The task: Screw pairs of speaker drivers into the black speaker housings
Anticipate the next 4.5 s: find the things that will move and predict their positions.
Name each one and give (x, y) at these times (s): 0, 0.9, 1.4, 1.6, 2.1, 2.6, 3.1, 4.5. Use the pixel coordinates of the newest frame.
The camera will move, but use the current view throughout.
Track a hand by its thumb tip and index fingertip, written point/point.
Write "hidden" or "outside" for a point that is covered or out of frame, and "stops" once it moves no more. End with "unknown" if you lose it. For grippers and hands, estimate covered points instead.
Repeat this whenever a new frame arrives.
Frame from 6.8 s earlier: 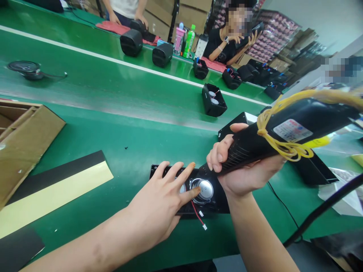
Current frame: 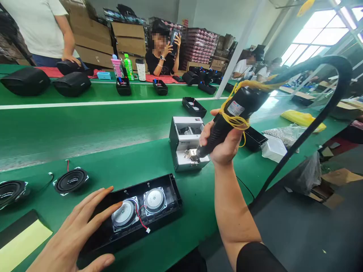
black electric screwdriver with yellow cord: (233, 119) (181, 132) (130, 143) (127, 145) (132, 145) (126, 149) (121, 158) (245, 125)
black speaker housing with two drivers: (135, 212) (142, 212) (142, 215) (142, 215) (143, 214) (142, 215) (142, 213) (145, 212)
left hand: (108, 244)/(120, 205) (116, 221)/(124, 201) (130, 222)/(132, 201) (130, 221)/(133, 202) (129, 220)/(133, 202) (129, 220)/(133, 202) (126, 218)/(133, 202) (120, 218)/(111, 189)

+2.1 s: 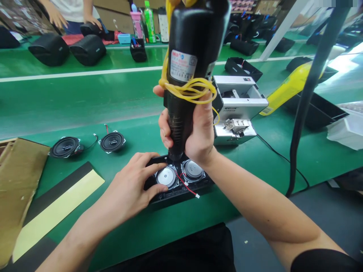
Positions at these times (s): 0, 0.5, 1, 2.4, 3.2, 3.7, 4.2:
black electric screwdriver with yellow cord: (186, 87) (177, 93) (172, 105) hidden (115, 79) (119, 94) (116, 100)
left hand: (165, 182)/(167, 167) (165, 182)/(167, 168) (162, 180)/(166, 168) (157, 179)/(145, 153) (167, 186)/(153, 163) stops
right hand: (209, 90)/(173, 119) (191, 107)/(165, 127) (196, 115)/(168, 136) unknown

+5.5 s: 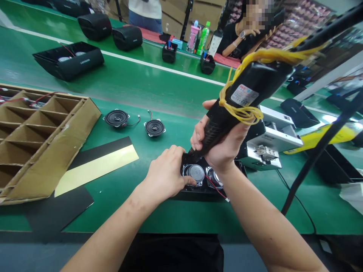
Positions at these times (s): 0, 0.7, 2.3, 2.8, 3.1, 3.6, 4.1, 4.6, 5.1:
black electric screwdriver with yellow cord: (235, 104) (337, 112) hidden hidden hidden (318, 137) (259, 114) (234, 112) (229, 117)
left hand: (193, 180)/(185, 160) (188, 167)/(191, 161) (184, 181)/(189, 184) (187, 186)/(187, 188) (185, 184)/(187, 187) (189, 184)/(189, 179) (191, 181)/(184, 148) (190, 179)/(183, 160) (190, 179)/(184, 158)

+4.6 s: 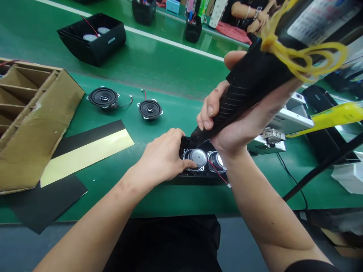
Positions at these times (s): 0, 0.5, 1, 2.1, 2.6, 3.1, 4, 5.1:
black electric screwdriver with yellow cord: (267, 68) (259, 75) (250, 81) outside outside outside outside outside
black speaker housing with two drivers: (205, 162) (206, 164) (206, 164) (226, 160) (208, 162) (206, 162) (206, 162) (213, 160)
left hand: (191, 164)/(183, 145) (190, 164)/(184, 143) (188, 163)/(182, 143) (220, 165)/(238, 155) (205, 172)/(227, 162) (207, 176)/(224, 163) (209, 177)/(224, 163) (231, 176)/(231, 179)

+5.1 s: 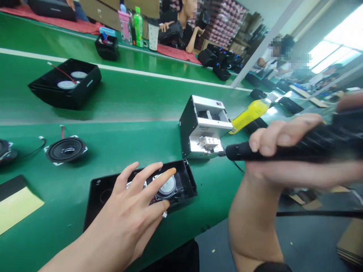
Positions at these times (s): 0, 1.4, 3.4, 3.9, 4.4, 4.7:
black electric screwdriver with yellow cord: (323, 145) hidden hidden (317, 104) (311, 109) (318, 111)
left hand: (166, 208)/(169, 209) (145, 215)/(161, 189) (144, 214)/(161, 190) (141, 209)/(161, 190) stops

